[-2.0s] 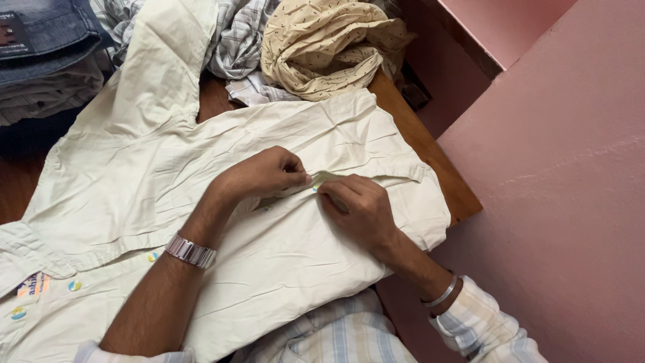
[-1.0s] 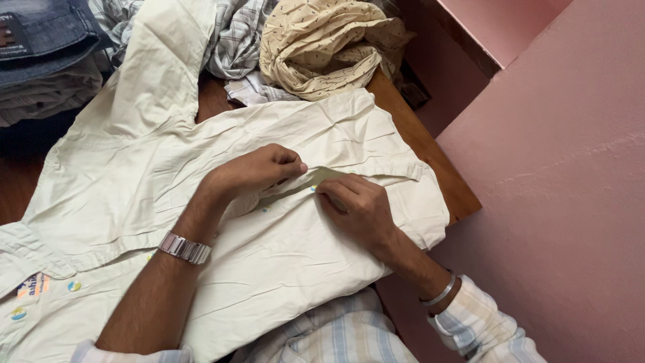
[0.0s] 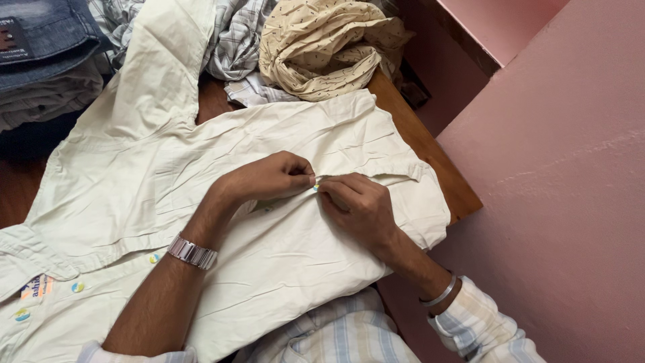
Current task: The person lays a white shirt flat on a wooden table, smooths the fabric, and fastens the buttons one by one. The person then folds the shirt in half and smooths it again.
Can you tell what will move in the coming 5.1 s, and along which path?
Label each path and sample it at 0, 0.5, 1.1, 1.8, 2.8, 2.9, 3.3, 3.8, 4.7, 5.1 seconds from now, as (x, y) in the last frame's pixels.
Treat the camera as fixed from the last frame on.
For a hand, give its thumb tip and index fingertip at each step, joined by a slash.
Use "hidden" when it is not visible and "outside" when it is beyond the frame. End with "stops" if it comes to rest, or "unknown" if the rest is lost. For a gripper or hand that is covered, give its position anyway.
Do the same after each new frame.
white button-up shirt: (232, 221) (233, 221) (235, 225) (233, 222) (229, 222) (228, 222) (226, 222) (224, 225) (213, 224) (179, 219)
left hand: (313, 181)/(313, 187) (313, 189)/(313, 188) (315, 196)/(309, 188) (309, 190)/(307, 180) (307, 193)/(306, 184) (306, 194)/(305, 184) (306, 194)/(306, 180) (301, 194)/(301, 188) (246, 248)/(200, 198) (163, 247)/(114, 202)
right hand: (321, 194)/(321, 186) (321, 196)/(321, 188) (322, 198)/(325, 192) (319, 188)/(319, 180) (318, 192)/(317, 184) (317, 193)/(315, 184) (315, 191)/(313, 177) (314, 186)/(312, 181) (339, 152)/(336, 120) (326, 132)/(326, 100)

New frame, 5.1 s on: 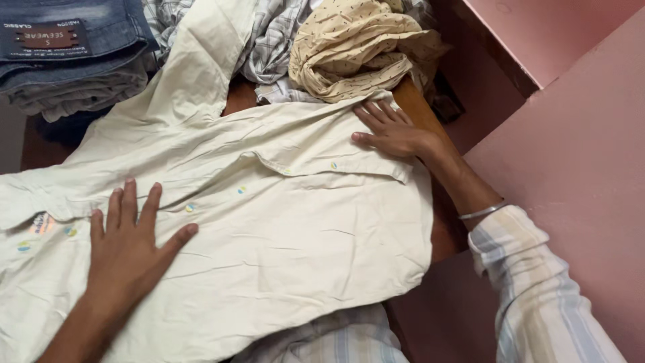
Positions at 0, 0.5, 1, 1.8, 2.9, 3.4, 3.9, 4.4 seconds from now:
left hand: (193, 231)/(156, 185) (260, 179)/(244, 168) (262, 177)/(263, 163) (253, 179)/(250, 175) (243, 179)/(244, 184) (250, 182)/(253, 179) (247, 181)/(251, 178) (241, 190)/(238, 186)
right hand: (356, 140)/(359, 109) (299, 140)/(302, 128) (299, 151)/(289, 127) (260, 204)/(257, 195) (256, 197)/(256, 191) (256, 198)/(254, 190) stops

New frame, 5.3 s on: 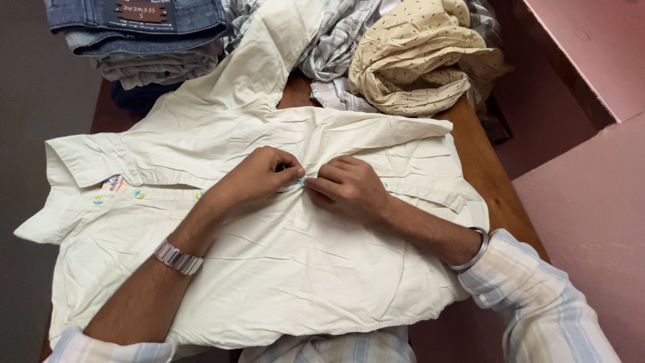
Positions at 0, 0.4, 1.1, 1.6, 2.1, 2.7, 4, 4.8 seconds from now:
white button-up shirt: (262, 197) (263, 198) (267, 197) (267, 196) (270, 198) (269, 196) (271, 190) (277, 193)
left hand: (304, 172)/(299, 180) (300, 188)/(302, 179) (304, 182)/(309, 176) (306, 181)/(309, 174) (309, 182)/(309, 175) (307, 176)/(307, 169) (274, 205)/(267, 161) (271, 195)/(240, 173)
right hand: (311, 191)/(310, 183) (311, 193)/(316, 188) (315, 186)/(316, 174) (316, 180)/(312, 170) (320, 183)/(319, 174) (320, 178)/(320, 170) (371, 158)/(365, 145) (414, 150)/(432, 126)

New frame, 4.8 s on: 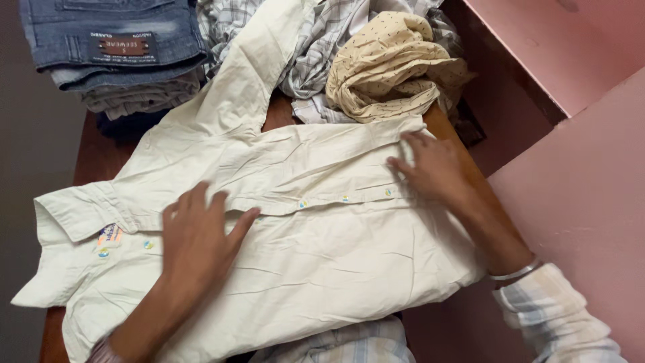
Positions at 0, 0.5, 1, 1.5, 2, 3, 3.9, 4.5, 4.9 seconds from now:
left hand: (255, 217)/(224, 198) (250, 161)/(222, 138) (243, 166)/(220, 136) (249, 202)/(257, 188) (259, 197)/(257, 191) (260, 202)/(257, 196) (260, 205)/(260, 201) stops
right hand: (390, 161)/(404, 138) (378, 135)/(394, 107) (384, 124)/(394, 97) (286, 190)/(282, 186) (270, 213)/(269, 206) stops

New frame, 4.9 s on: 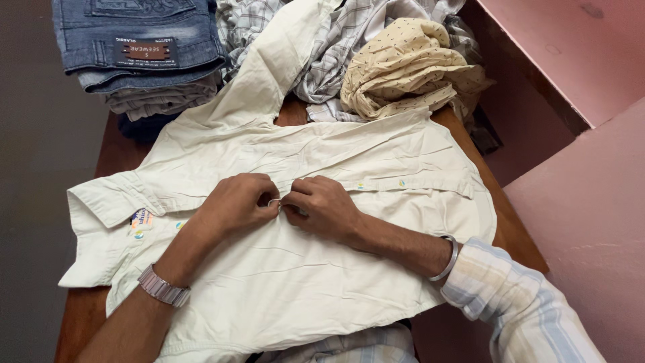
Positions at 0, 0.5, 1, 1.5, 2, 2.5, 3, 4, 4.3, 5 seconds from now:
left hand: (275, 204)/(273, 200) (276, 189)/(272, 191) (276, 194)/(276, 198) (277, 199)/(277, 199) (277, 205)/(277, 201) (276, 208)/(279, 200) (280, 206)/(281, 200) (277, 203)/(278, 198) (277, 206)/(277, 201) (275, 210)/(274, 206)
right hand: (288, 212)/(287, 204) (287, 211)/(287, 204) (287, 210)/(287, 203) (288, 210)/(283, 200) (290, 214)/(282, 203) (286, 210)/(285, 195) (287, 209)/(292, 198) (291, 202)/(290, 188) (289, 215)/(284, 205) (290, 220)/(290, 211)

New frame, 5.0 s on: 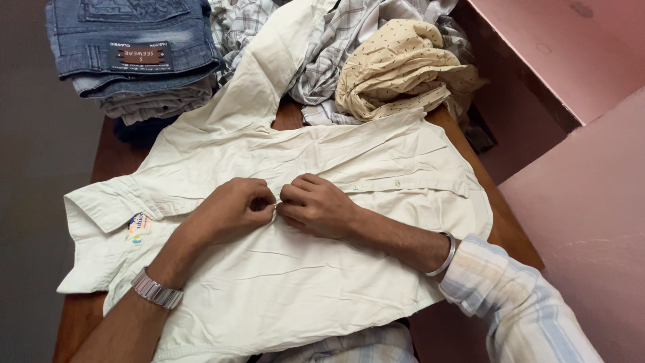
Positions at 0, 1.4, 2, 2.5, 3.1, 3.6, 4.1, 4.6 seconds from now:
left hand: (271, 212)/(269, 208) (272, 205)/(273, 204) (269, 210)/(272, 204) (270, 210)/(272, 201) (273, 208)/(277, 198) (275, 201)/(276, 193) (275, 202)/(275, 195) (281, 209)/(281, 197)
right hand: (286, 221)/(286, 212) (287, 219)/(284, 210) (284, 218)/(279, 208) (282, 214)/(278, 203) (285, 209)/(281, 199) (285, 206)/(281, 197) (285, 197)/(277, 191) (289, 200)/(280, 198)

